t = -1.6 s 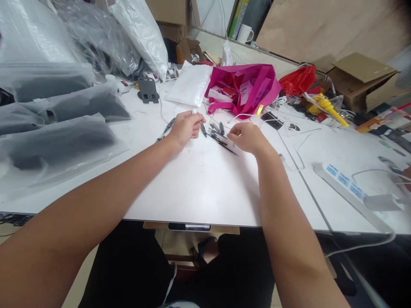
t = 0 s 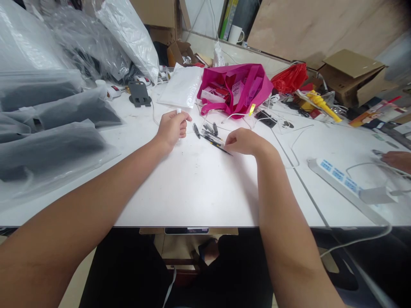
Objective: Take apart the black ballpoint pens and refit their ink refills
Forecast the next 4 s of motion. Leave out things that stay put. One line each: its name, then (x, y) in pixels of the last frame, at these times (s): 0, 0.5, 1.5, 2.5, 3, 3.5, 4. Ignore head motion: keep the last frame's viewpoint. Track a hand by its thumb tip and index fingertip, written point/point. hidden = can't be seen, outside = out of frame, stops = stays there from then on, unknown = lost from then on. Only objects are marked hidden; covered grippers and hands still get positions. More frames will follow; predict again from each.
white pen barrel: (179, 112) (173, 109) (138, 89) (181, 114) (182, 115) (187, 120) (193, 123)
thin black ink refill: (222, 149) (222, 149) (222, 149) (222, 149) (217, 148) (216, 141) (216, 131)
left hand: (190, 117)/(187, 120) (185, 114)/(181, 117) (157, 82)/(151, 97) (190, 120)/(190, 122) (192, 120)/(190, 123) (195, 123)/(194, 128) (202, 122)/(198, 132)
right hand: (229, 149)/(228, 149) (229, 154)/(225, 154) (226, 155)/(227, 154) (236, 147)/(236, 145) (228, 156)/(226, 155) (226, 151)/(227, 151) (227, 139)/(228, 140)

